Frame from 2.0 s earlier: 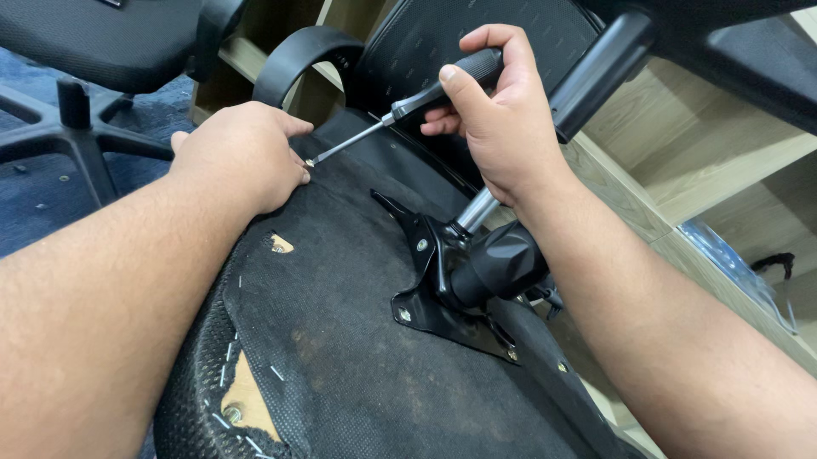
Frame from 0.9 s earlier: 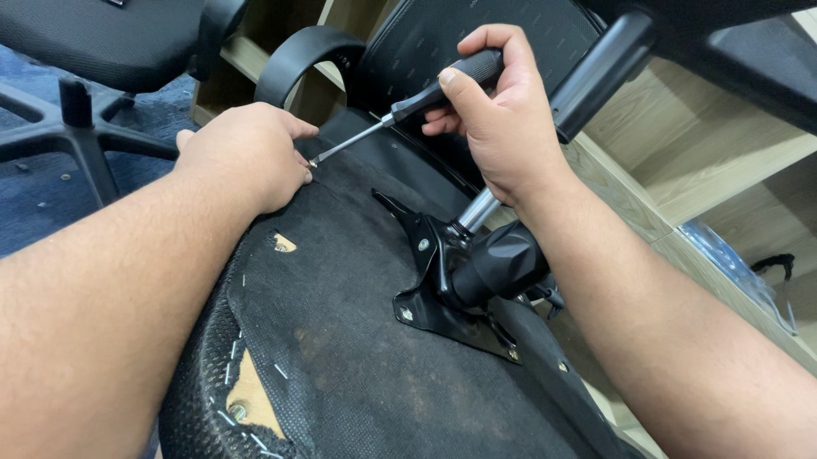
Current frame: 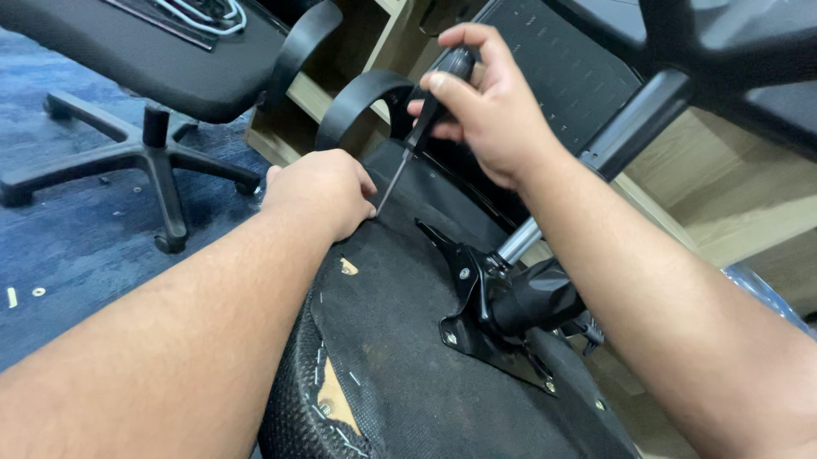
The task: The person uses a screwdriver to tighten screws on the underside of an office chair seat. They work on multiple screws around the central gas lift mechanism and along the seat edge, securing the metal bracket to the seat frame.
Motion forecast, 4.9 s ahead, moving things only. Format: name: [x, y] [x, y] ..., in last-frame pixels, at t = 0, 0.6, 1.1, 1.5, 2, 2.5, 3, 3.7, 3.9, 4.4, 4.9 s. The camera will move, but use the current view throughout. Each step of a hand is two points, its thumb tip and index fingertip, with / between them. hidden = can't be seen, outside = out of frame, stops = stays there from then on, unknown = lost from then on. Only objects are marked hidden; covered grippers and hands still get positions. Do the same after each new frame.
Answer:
black-handled screwdriver: [423, 130] [443, 134] [442, 133] [437, 131] [441, 126] [442, 131] [442, 130] [430, 123] [431, 122] [427, 130] [437, 108]
long silver screw: [374, 215] [367, 205] [361, 195] [360, 194] [358, 193] [360, 197] [361, 195] [364, 193] [365, 191] [370, 194] [362, 198]
left hand: [366, 217]/[370, 201] [342, 215]/[351, 201] [347, 208]/[354, 194] [337, 211]/[337, 199] [336, 214]/[342, 206] [342, 213]/[341, 208] [342, 211]/[343, 209] [367, 200]/[362, 204] [375, 205]/[360, 209] [374, 202]/[366, 204] [371, 210]/[357, 205]
right hand: [435, 81]/[445, 39] [478, 82]/[488, 59] [475, 84]/[485, 60] [475, 83]/[488, 61] [488, 93]/[499, 58] [489, 92]/[497, 60] [488, 92]/[495, 60] [490, 67]/[481, 31] [479, 67]/[477, 34] [450, 83]/[453, 47] [497, 62]/[497, 35]

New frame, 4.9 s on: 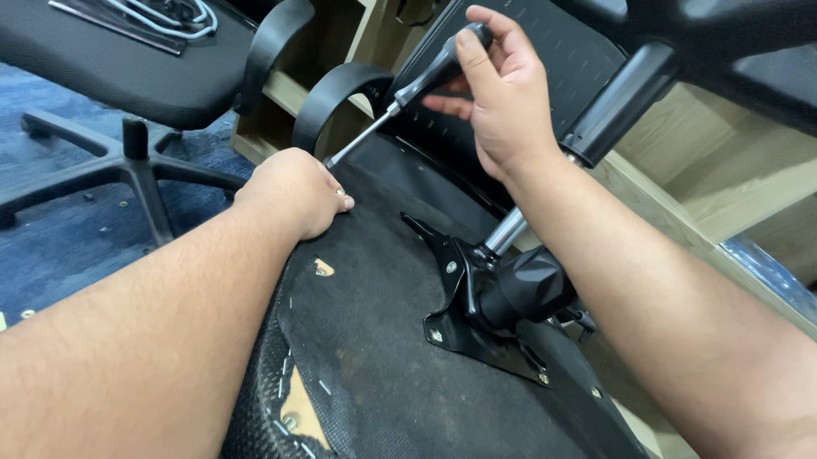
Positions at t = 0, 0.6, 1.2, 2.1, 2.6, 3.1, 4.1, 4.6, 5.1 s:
black-handled screwdriver: [408, 94] [414, 112] [414, 110] [402, 105] [405, 103] [403, 112] [416, 110] [411, 108] [403, 101]
right hand: [465, 40]/[464, 12] [477, 55]/[457, 29] [472, 50]/[459, 24] [449, 41]/[438, 17] [454, 44]/[444, 17] [434, 58]/[448, 23] [470, 60]/[470, 22] [456, 53]/[464, 19] [458, 44]/[462, 15]

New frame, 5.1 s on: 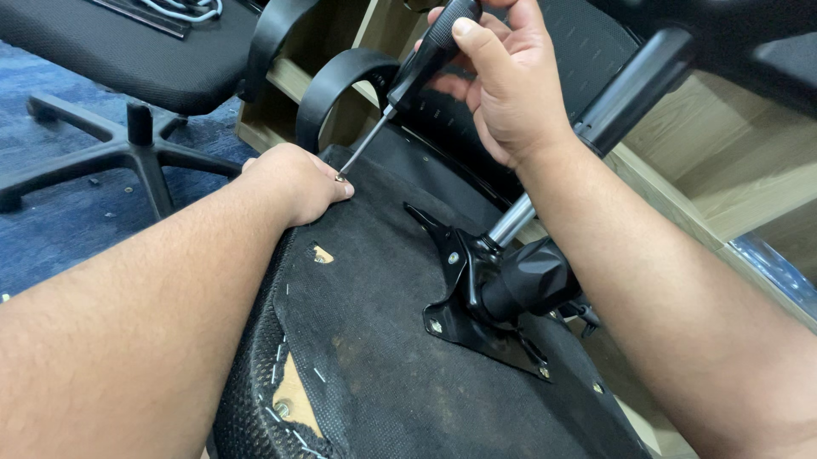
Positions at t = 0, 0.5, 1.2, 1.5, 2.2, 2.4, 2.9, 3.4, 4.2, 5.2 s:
black-handled screwdriver: [406, 88] [413, 93] [416, 97] [413, 98] [420, 96] [424, 90] [415, 95] [415, 102] [418, 101] [409, 87]
left hand: [349, 190]/[341, 196] [352, 192]/[344, 190] [353, 190]/[344, 185] [350, 192]/[343, 191] [347, 198]/[339, 187] [347, 193]/[335, 159] [342, 191]/[341, 149] [341, 191]/[336, 149] [340, 189]/[332, 152] [342, 192]/[340, 162]
right hand: [464, 28]/outside [480, 39]/outside [482, 44]/outside [477, 45]/outside [459, 33]/outside [475, 23]/outside [461, 24]/[468, 12] [460, 29]/[467, 30] [475, 24]/[481, 33] [461, 26]/[460, 0]

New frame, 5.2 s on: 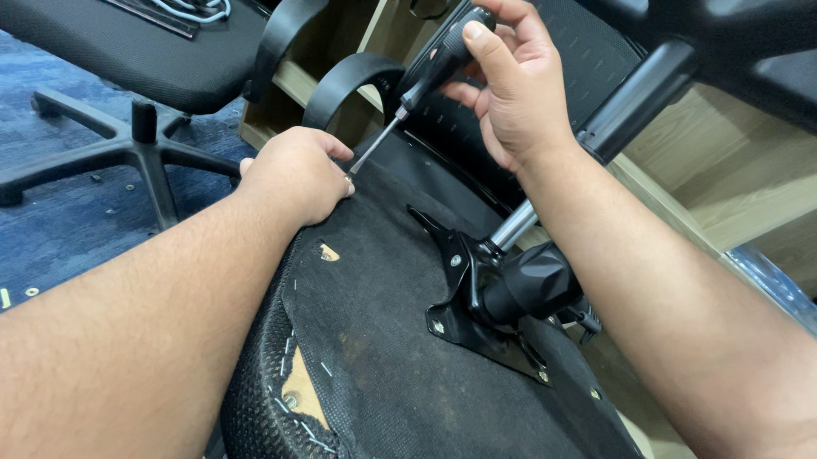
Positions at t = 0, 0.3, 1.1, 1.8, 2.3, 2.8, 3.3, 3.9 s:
left hand: [350, 192]/[348, 163] [350, 191]/[343, 160] [352, 192]/[350, 154] [349, 189]/[353, 155] [349, 189]/[353, 149] [349, 188]/[351, 148] [352, 189]/[359, 146] [355, 187]/[360, 140]
right hand: [474, 33]/[474, 8] [489, 38]/[481, 6] [473, 34]/[491, 13] [477, 33]/[470, 4] [478, 38]/outside [489, 55]/outside [492, 55]/outside [478, 38]/outside

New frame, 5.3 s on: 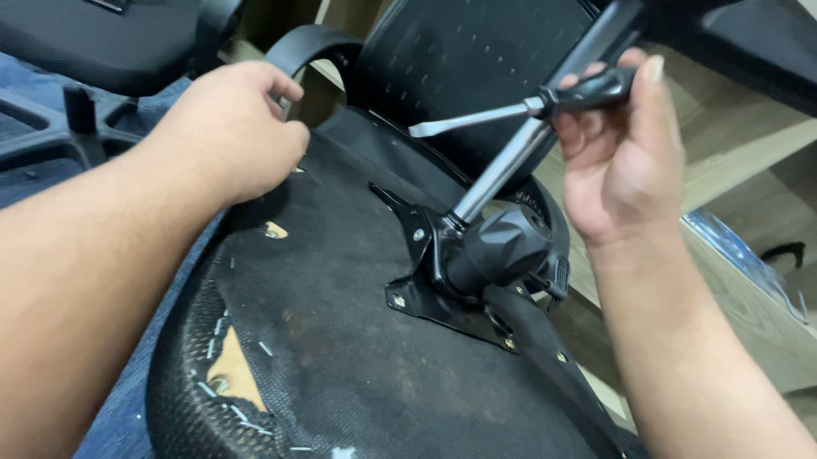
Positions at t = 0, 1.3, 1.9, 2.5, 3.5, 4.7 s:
black-handled screwdriver: [526, 107] [551, 231] [548, 235] [586, 259] [577, 277] [572, 287]
left hand: [296, 137]/[293, 101] [407, 283]/[408, 269] [308, 261]/[306, 224] [308, 285]/[289, 271] [602, 383]/[585, 282] [552, 347]/[544, 270]
right hand: [661, 65]/[625, 63] [560, 231]/[549, 234] [588, 244]/[569, 244] [636, 254]/[651, 253] [613, 272]/[605, 276] [618, 262]/[612, 271]

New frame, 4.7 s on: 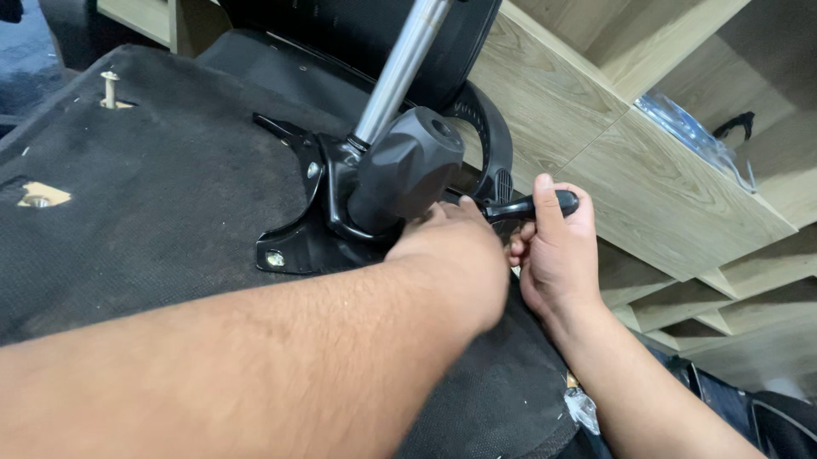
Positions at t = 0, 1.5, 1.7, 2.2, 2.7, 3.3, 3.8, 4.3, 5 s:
black-handled screwdriver: [503, 212] [496, 213] [491, 215] [547, 212] [521, 222] [520, 221] [524, 219] [512, 234] [512, 234]
long silver screw: [110, 89] [110, 89] [110, 89] [110, 89] [110, 89] [110, 89] [110, 89] [119, 82] [128, 75]
left hand: [471, 281]/[462, 194] [286, 142]/[288, 163] [356, 17]/[347, 61] [540, 277]/[515, 212] [476, 289]/[471, 232] [490, 287]/[472, 229] [515, 261]/[481, 230] [412, 67]/[391, 84] [137, 84]/[130, 75]
right hand: [549, 178]/[546, 190] [539, 202]/[551, 192] [538, 208]/[550, 189] [557, 195]/[560, 190] [563, 192]/[574, 188] [577, 206]/[579, 188] [576, 211]/[581, 187] [575, 199]/[575, 202] [575, 199]/[577, 205]

